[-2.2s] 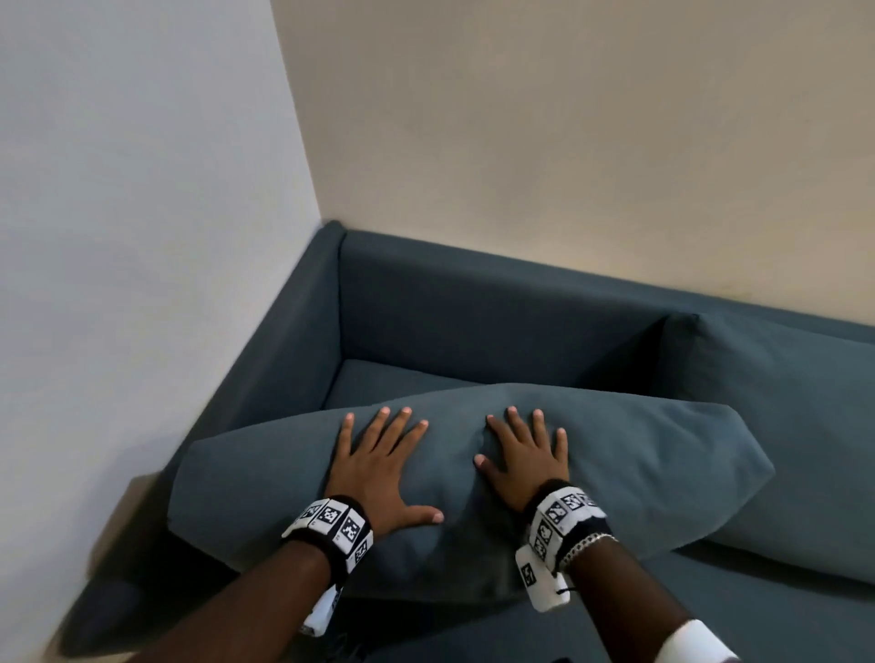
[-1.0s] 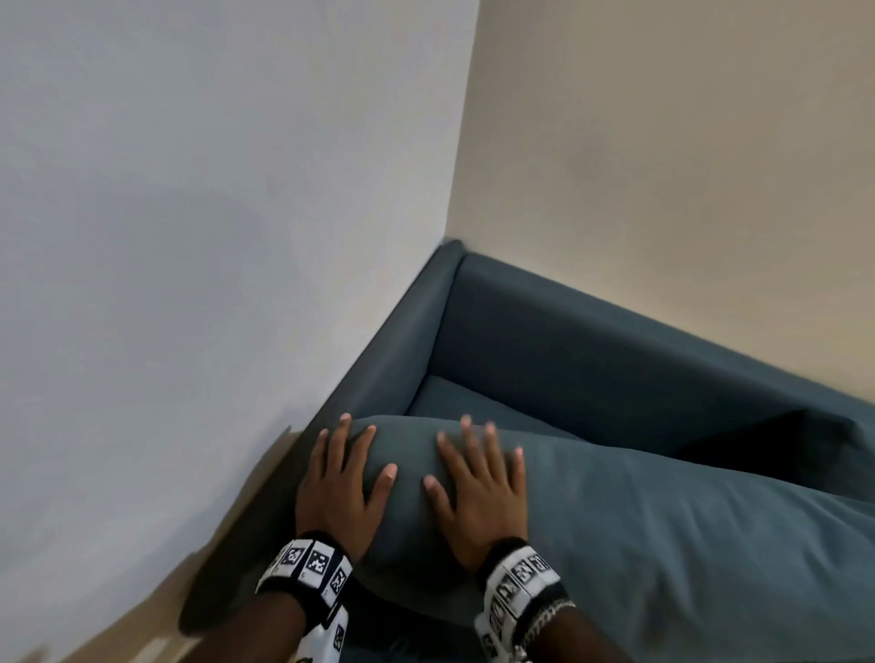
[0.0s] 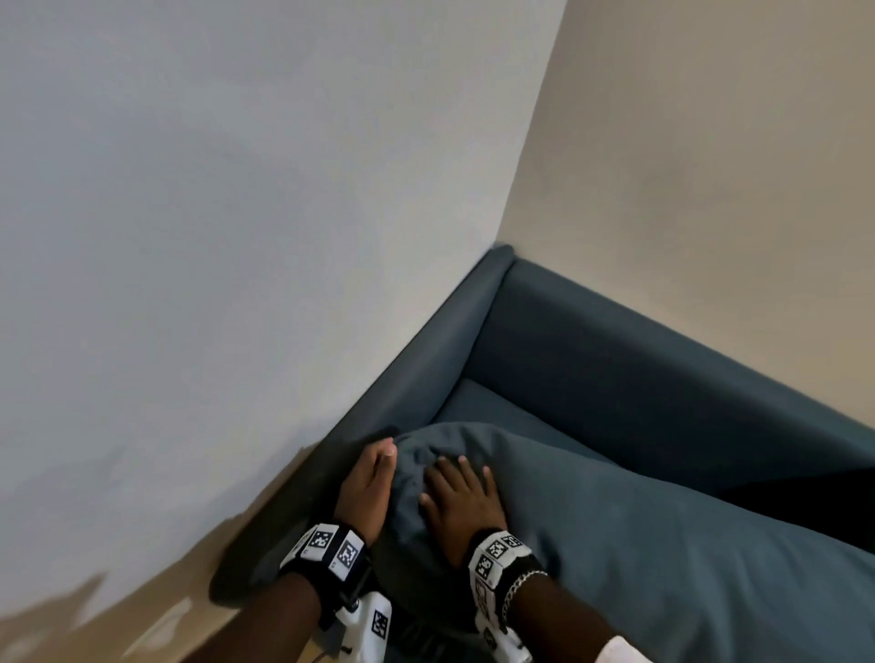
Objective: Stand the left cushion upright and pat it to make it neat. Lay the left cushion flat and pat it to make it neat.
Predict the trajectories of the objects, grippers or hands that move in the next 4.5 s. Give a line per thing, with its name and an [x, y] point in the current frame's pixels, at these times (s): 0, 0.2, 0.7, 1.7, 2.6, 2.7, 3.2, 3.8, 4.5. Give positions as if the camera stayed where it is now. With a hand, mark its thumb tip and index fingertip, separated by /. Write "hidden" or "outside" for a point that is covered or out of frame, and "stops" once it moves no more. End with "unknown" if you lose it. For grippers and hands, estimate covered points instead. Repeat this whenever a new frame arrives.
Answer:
large gray-blue sofa cushion: [622, 563] [637, 569] [693, 618] [668, 613] [657, 616] [636, 614] [662, 640] outside outside
left hand: [389, 453]/[397, 448] [428, 455]/[408, 446] [445, 465]/[408, 428] [533, 493]/[507, 458] [670, 595]/[630, 523] [666, 595]/[623, 528] outside/[713, 556] outside/[827, 571] [724, 432]/[833, 478]
right hand: [414, 482]/[418, 447] [444, 446]/[455, 396] [572, 493]/[597, 436] [660, 585]/[661, 537] [865, 659]/[829, 594] outside outside outside [781, 508]/[786, 402]

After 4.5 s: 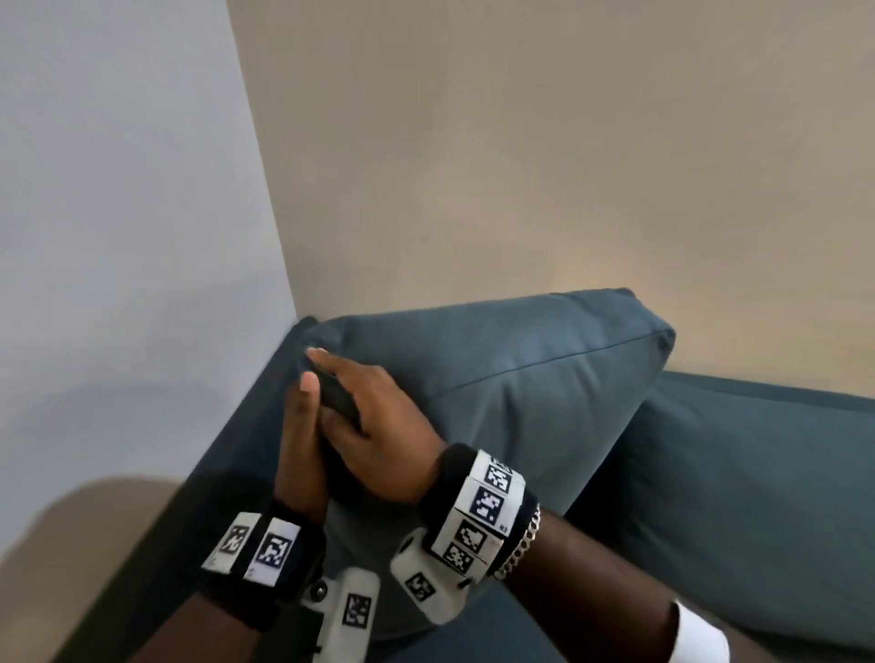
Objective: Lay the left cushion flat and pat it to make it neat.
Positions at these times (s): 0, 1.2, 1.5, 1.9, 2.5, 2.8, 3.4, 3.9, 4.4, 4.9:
large gray-blue sofa cushion: [479, 431] [402, 412] [390, 406] [397, 411] [374, 421] [388, 430] [385, 428] stops
left hand: [317, 382]/[365, 383] [268, 305]/[219, 275] [263, 320]/[247, 275] [254, 355]/[245, 305] [321, 299]/[301, 316] [339, 337]/[333, 303] [342, 325]/[319, 317] [350, 330]/[329, 303] [346, 337]/[325, 308] [341, 335]/[321, 303]
right hand: [333, 410]/[324, 350] [355, 312]/[355, 283] [324, 20]/outside [253, 304]/[261, 269] [358, 196]/[361, 160] [376, 306]/[380, 286] [473, 194]/[477, 169] [534, 207]/[533, 198] [523, 225]/[536, 188] [436, 270]/[453, 218]

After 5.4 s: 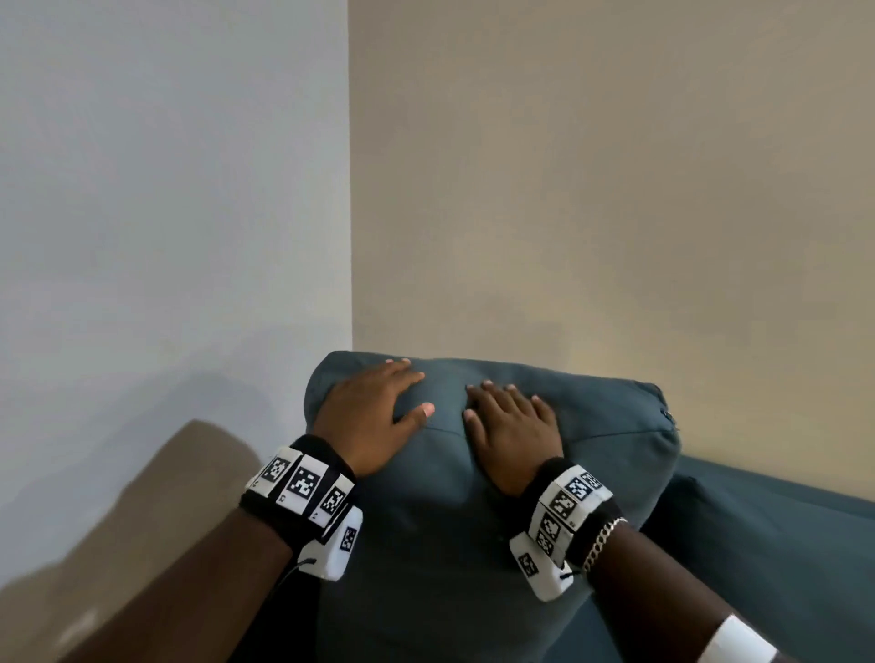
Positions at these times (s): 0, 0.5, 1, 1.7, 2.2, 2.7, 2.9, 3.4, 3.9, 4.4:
large gray-blue sofa cushion: [472, 503] [462, 487] [480, 503] [484, 501] [496, 496] [496, 498] [496, 498] [486, 493] [481, 483] [404, 472]
left hand: [431, 406]/[420, 374] [375, 393]/[350, 367] [367, 372]/[345, 377] [355, 375]/[351, 409] [366, 387]/[364, 420] [366, 399]/[357, 429] [357, 399]/[356, 423] [352, 393]/[341, 426] [356, 381]/[340, 397] [568, 391]/[552, 375]
right hand: [464, 414]/[467, 386] [466, 383]/[476, 349] [438, 409]/[446, 381] [476, 269]/[493, 227] [433, 312]/[443, 264] [435, 363]/[441, 324] [446, 367]/[449, 340] [648, 323]/[662, 293] [661, 392]/[686, 380] [551, 438]/[550, 433]

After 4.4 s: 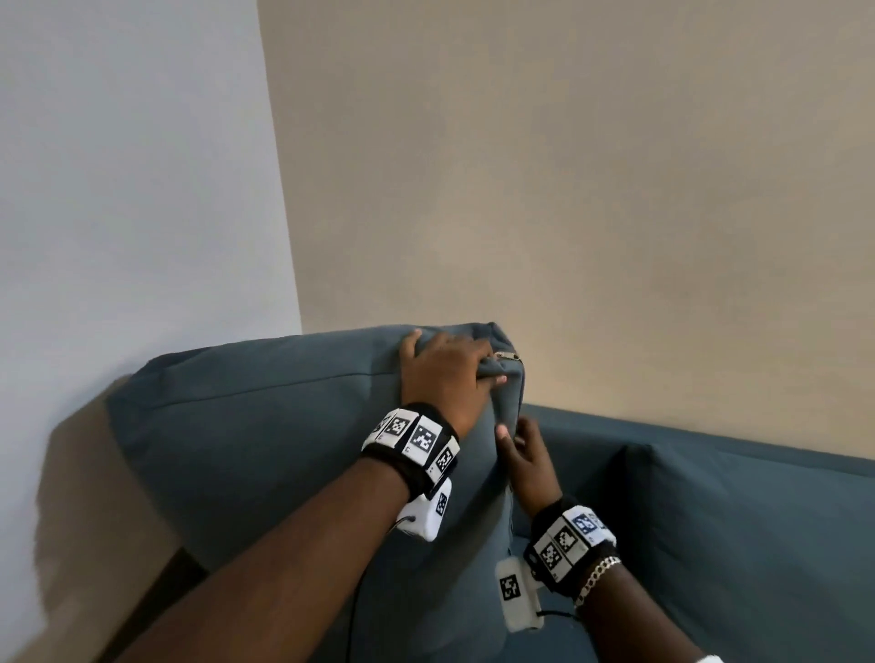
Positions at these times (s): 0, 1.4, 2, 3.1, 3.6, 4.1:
large gray-blue sofa cushion: [342, 478] [433, 586] [404, 598] [620, 538] [545, 520] [511, 506]
left hand: [508, 378]/[492, 363] [261, 523]/[271, 471] [524, 628]/[523, 547] [533, 450]/[534, 447] [373, 411]/[386, 391] [402, 361]/[407, 348]
right hand: [497, 427]/[498, 421] [484, 554]/[504, 509] [553, 629]/[544, 571] [754, 386]/[766, 393] [440, 452]/[428, 420] [415, 433]/[401, 392]

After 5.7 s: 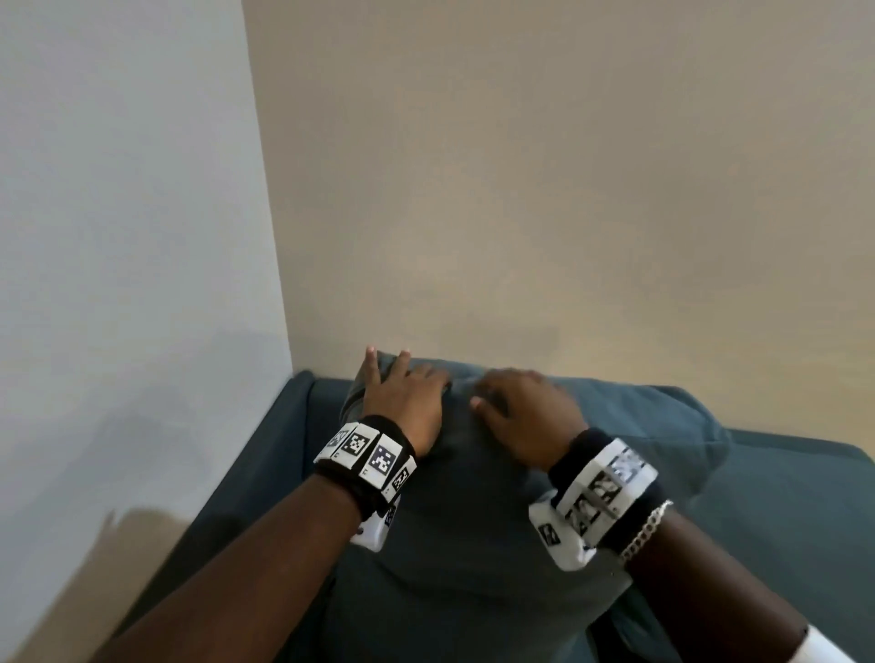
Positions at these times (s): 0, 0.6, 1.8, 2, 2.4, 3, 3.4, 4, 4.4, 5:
large gray-blue sofa cushion: [499, 509] [496, 505] [481, 519] [490, 514] [481, 509] [473, 509] [470, 504] [463, 506] [461, 506] [475, 512]
left hand: [439, 399]/[443, 380] [464, 396]/[449, 371] [434, 400]/[427, 389] [426, 397]/[420, 386] [417, 398]/[412, 389] [411, 396]/[405, 387] [411, 392]/[406, 382] [410, 401]/[405, 387] [399, 409]/[366, 366] [347, 385]/[348, 369]
right hand: [470, 405]/[465, 387] [605, 311]/[604, 287] [600, 415]/[605, 411] [700, 327]/[702, 314] [633, 368]/[632, 369] [659, 311]/[662, 283] [604, 314]/[614, 286] [477, 400]/[479, 365] [454, 370]/[462, 326] [395, 389]/[395, 362]

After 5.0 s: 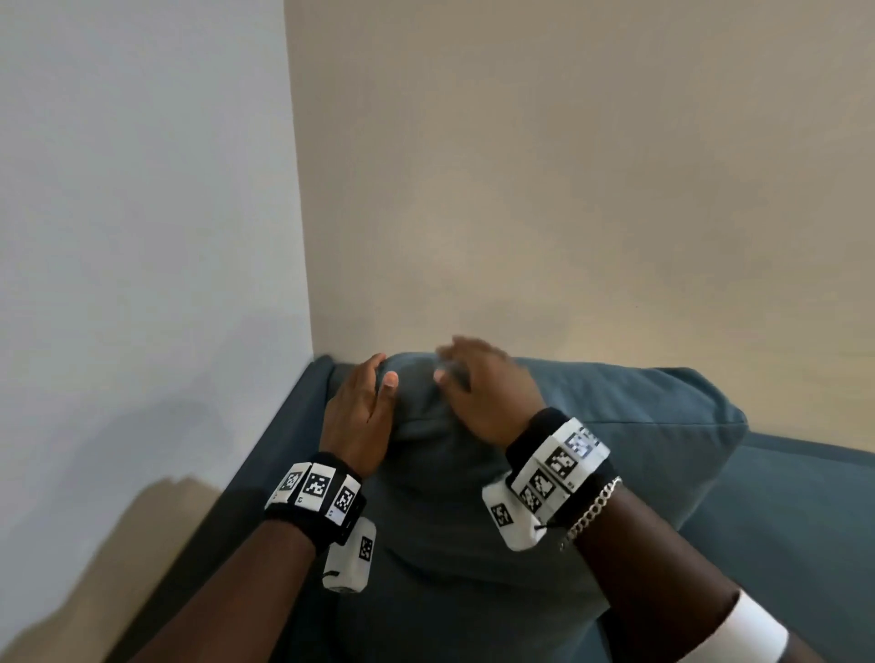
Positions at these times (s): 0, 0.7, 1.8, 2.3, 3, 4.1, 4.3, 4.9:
large gray-blue sofa cushion: [513, 506] [517, 508] [520, 502] [499, 491] [473, 480] [510, 586] [471, 590] [488, 564]
left hand: [387, 372]/[383, 356] [396, 384]/[388, 364] [420, 384]/[404, 365] [480, 360]/[464, 346] [597, 403]/[576, 394] [371, 506]/[325, 488] [324, 549]/[256, 522] [400, 529]/[386, 528]
right hand: [435, 378]/[433, 350] [424, 389]/[422, 353] [637, 377]/[652, 356] [653, 379]/[679, 375] [621, 424]/[628, 403] [406, 539]/[401, 530] [407, 587]/[392, 551] [550, 548]/[552, 536]

